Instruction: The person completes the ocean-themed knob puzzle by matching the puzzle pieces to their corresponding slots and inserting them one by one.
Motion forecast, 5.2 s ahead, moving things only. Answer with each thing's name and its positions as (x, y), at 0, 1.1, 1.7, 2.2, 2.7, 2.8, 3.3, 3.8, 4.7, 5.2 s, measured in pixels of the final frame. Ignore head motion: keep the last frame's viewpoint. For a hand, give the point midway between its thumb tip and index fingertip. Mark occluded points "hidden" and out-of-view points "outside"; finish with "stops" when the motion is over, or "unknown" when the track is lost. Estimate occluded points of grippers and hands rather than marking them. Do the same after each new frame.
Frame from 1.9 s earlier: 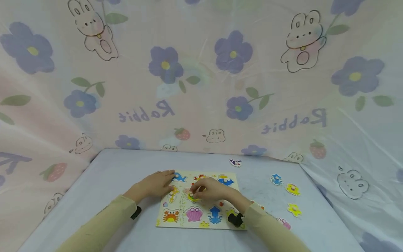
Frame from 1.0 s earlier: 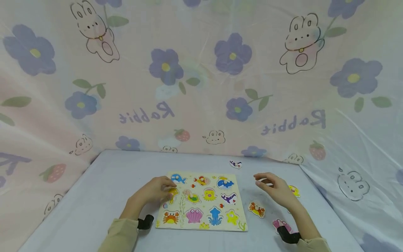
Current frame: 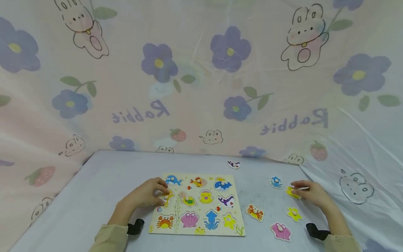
yellow octopus puzzle piece: (293, 193) (292, 193) (292, 192) (283, 185) (248, 185) (242, 186) (216, 193) (206, 199) stops
right hand: (295, 188) (295, 192) (295, 190) (284, 184) (250, 184) (244, 185) (216, 192) (206, 199) (204, 196) (206, 190)

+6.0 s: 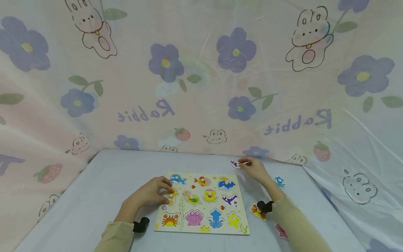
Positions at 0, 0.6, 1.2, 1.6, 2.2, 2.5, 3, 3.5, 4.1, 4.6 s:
purple whale puzzle piece: (237, 165) (236, 165) (236, 164) (236, 164) (235, 168) (233, 177) (229, 194) (229, 201) stops
right hand: (241, 164) (241, 165) (238, 166) (238, 166) (239, 171) (238, 179) (234, 196) (231, 203) (232, 202) (241, 195)

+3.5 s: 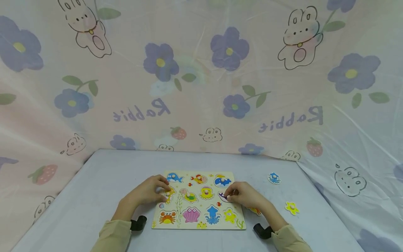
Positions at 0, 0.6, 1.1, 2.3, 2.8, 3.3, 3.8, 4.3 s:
orange crab puzzle piece: (256, 210) (256, 210) (256, 210) (254, 207) (254, 206) (253, 205) (237, 197) (207, 200)
right hand: (228, 199) (228, 199) (237, 191) (256, 208) (255, 209) (254, 207) (237, 198) (207, 203)

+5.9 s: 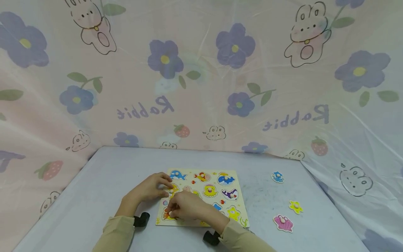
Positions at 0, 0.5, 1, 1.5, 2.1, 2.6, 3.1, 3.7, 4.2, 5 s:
pink shell puzzle piece: (283, 223) (283, 223) (283, 223) (283, 223) (283, 223) (283, 225) (283, 225) (282, 224) (263, 215) (227, 211)
right hand: (169, 216) (169, 216) (190, 200) (236, 193) (270, 212) (280, 224) (284, 225) (282, 223) (263, 215) (225, 210)

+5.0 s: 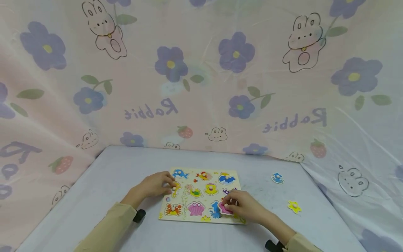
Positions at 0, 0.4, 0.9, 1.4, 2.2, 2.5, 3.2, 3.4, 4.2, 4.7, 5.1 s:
pink shell puzzle piece: (227, 208) (211, 207) (197, 209) stops
right hand: (225, 207) (210, 206) (198, 209) (194, 209) (195, 207) (205, 200) (261, 182) (271, 178) (281, 177) stops

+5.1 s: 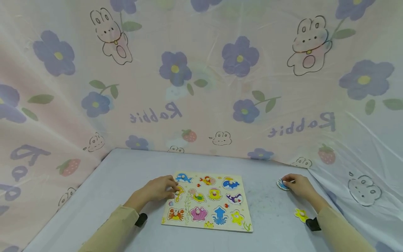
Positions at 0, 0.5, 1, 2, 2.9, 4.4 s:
blue squid puzzle piece: (283, 184) (274, 187) (256, 194) (222, 215) stops
right hand: (286, 183) (277, 186) (259, 193) (224, 214) (219, 216) (290, 205)

